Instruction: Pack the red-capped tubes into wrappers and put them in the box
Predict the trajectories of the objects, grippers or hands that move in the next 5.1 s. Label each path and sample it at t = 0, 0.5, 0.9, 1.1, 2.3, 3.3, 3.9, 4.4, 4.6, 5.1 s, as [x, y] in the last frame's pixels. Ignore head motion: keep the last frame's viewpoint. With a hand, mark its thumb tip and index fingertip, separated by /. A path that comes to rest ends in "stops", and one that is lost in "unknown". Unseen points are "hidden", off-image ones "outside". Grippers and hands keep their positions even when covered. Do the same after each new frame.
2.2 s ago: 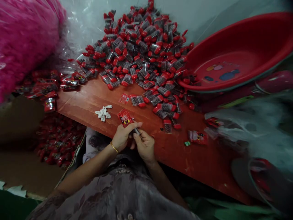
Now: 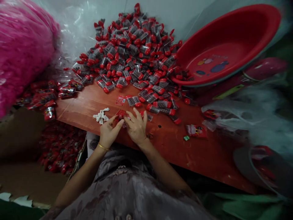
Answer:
red-capped tube: [147, 117] [147, 117] [147, 117] [146, 117] [139, 130] [134, 128] [128, 126] [100, 126] hidden hidden
red printed wrapper: [121, 117] [127, 123] [126, 122] [125, 120] [129, 122] [125, 118] [123, 119] [95, 124] hidden hidden
red-capped tube: [153, 109] [153, 109] [153, 109] [153, 109] [153, 109] [153, 109] [153, 109] [153, 109] [151, 109] [143, 113]
left hand: [122, 121]/[119, 116] [129, 124]/[129, 124] [124, 116]/[123, 120] [123, 115]/[122, 120] [134, 127]/[133, 124] [133, 120]/[135, 121] [128, 119]/[132, 122] [96, 121]/[101, 123] [49, 136]/[63, 133] [99, 124]/[100, 121]
right hand: [125, 121]/[122, 117] [131, 124]/[132, 133] [136, 120]/[134, 119] [146, 121]/[146, 113] [140, 132]/[138, 130] [133, 130]/[130, 128] [129, 130]/[130, 130] [131, 118]/[134, 116] [145, 113]/[149, 106] [125, 122]/[123, 122]

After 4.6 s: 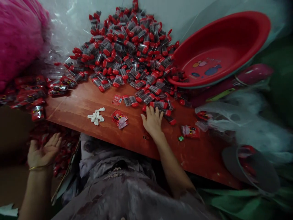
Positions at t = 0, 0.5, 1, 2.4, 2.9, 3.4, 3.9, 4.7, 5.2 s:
red-capped tube: [148, 109] [140, 113] [140, 113] [142, 128] [137, 138] [137, 139] [137, 138] [132, 131] [136, 130]
red printed wrapper: [120, 119] [118, 118] [119, 118] [123, 122] [127, 125] [127, 127] [127, 128] [126, 124] [128, 119]
left hand: [37, 138]/[53, 135] [94, 125]/[95, 122] [119, 116]/[121, 116] [123, 118]/[122, 120] [129, 122]/[126, 125] [128, 122]/[125, 125] [131, 124]/[129, 126] [130, 124]/[128, 123] [133, 123]/[136, 124]
right hand: [142, 114]/[145, 106] [122, 122]/[119, 122] [123, 121]/[123, 115] [146, 126]/[140, 128] [141, 134]/[137, 138] [141, 137]/[138, 139] [140, 135]/[137, 139] [136, 133]/[133, 133] [137, 134]/[135, 132]

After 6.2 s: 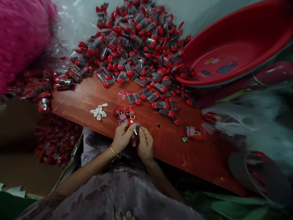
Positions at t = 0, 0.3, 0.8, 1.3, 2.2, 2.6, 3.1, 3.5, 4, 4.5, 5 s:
red printed wrapper: [131, 116] [132, 118] [124, 115] [127, 116] [130, 116] [130, 117] [127, 118] [129, 114] [133, 115] [137, 114] [136, 123]
left hand: [137, 125]/[137, 130] [132, 116]/[131, 120] [123, 106]/[120, 112] [129, 111]/[125, 116] [136, 118]/[132, 119] [138, 119]/[137, 122] [139, 117]/[138, 117] [140, 116]/[140, 117] [144, 119]/[146, 122] [140, 119]/[147, 124] [142, 127]/[144, 136]
right hand: [140, 129]/[135, 131] [142, 130]/[139, 130] [146, 130]/[143, 131] [145, 137]/[144, 129] [142, 132]/[142, 124] [139, 131]/[141, 124] [136, 130]/[137, 124] [139, 129]/[135, 128] [137, 134]/[134, 140] [137, 133]/[135, 141] [134, 134]/[135, 143]

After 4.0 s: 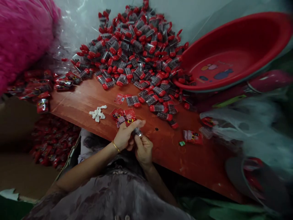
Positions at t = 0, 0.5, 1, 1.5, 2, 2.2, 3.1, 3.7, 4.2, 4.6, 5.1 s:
red-capped tube: [137, 130] [139, 129] [137, 133] [111, 133] hidden hidden hidden hidden hidden hidden hidden
red printed wrapper: [131, 117] [135, 117] [134, 125] [109, 127] hidden hidden hidden hidden hidden hidden hidden
red-capped tube: [165, 116] [165, 116] [165, 116] [165, 116] [141, 115] [143, 114] [143, 114] [143, 114] [147, 122] [151, 122] [143, 139]
red printed wrapper: hidden hidden [120, 117] [120, 117] [120, 117] [118, 115] [121, 115] [123, 116] [126, 117] [128, 119] [136, 127]
red-capped tube: [157, 108] [157, 108] [157, 108] [157, 108] [135, 106] stops
left hand: [142, 121]/[145, 124] [139, 121]/[145, 126] [140, 130]/[142, 139] [112, 131]/[117, 135] [86, 123]/[87, 119] [117, 120]/[115, 112] [122, 112]/[122, 110] [125, 113]/[123, 113] [126, 113]/[123, 114] [127, 116]/[124, 118] [135, 124]/[132, 123]
right hand: [134, 136]/[132, 142] [135, 135]/[132, 143] [132, 136]/[132, 146] [130, 131]/[137, 125] [136, 118]/[139, 110] [121, 117]/[119, 111] [124, 114]/[124, 111] [127, 115]/[125, 120] [141, 124]/[146, 117] [149, 125]/[148, 121] [144, 136]/[139, 136]

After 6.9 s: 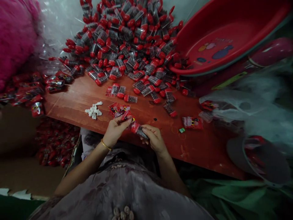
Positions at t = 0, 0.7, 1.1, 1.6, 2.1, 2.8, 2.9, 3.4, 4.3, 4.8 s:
red-capped tube: [139, 130] [136, 126] [134, 125] [136, 123] [138, 121] [140, 125] [138, 124] [137, 123] [71, 126] hidden
red printed wrapper: [130, 120] [128, 117] [127, 114] [137, 110] [134, 112] [132, 117] [130, 115] [129, 117] [65, 123] hidden
red-capped tube: [170, 110] [170, 110] [170, 110] [170, 110] [170, 110] [170, 110] [170, 110] [170, 110] [167, 108] [151, 111]
left hand: [134, 121]/[132, 119] [135, 123]/[133, 123] [134, 117]/[136, 119] [131, 118]/[135, 119] [137, 121]/[137, 123] [141, 121]/[143, 122] [140, 121]/[143, 121] [137, 120]/[134, 131] [77, 127]/[82, 128] [61, 132]/[61, 130]
right hand: [142, 128]/[136, 129] [135, 127]/[132, 129] [133, 127]/[129, 128] [137, 124]/[133, 125] unknown

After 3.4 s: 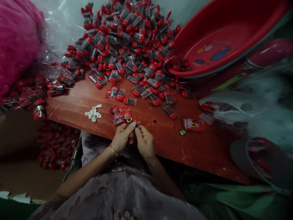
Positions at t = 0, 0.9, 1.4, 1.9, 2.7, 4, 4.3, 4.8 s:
red-capped tube: [136, 125] [71, 129] hidden hidden hidden hidden hidden hidden
red printed wrapper: [128, 119] [66, 126] hidden hidden hidden hidden hidden hidden
red-capped tube: [170, 112] [166, 110] [151, 113] [151, 113] [151, 113] [151, 113] [153, 115] [151, 124]
red printed wrapper: hidden [117, 115] [117, 115] [120, 116] [128, 111] [127, 115] [130, 118] [129, 117]
left hand: [136, 122]/[133, 134] [77, 129]/[82, 130] [61, 134]/[62, 132] [119, 110]/[119, 115] [120, 103]/[118, 105] [128, 113]/[125, 116] [131, 114]/[126, 116] [130, 115]/[128, 116]
right hand: [136, 128]/[133, 131] [159, 112]/[159, 110] [125, 116]/[123, 110] [122, 114]/[121, 113] [137, 111]/[130, 108] [138, 114]/[132, 116] [159, 114]/[148, 110] [151, 127]/[151, 122]

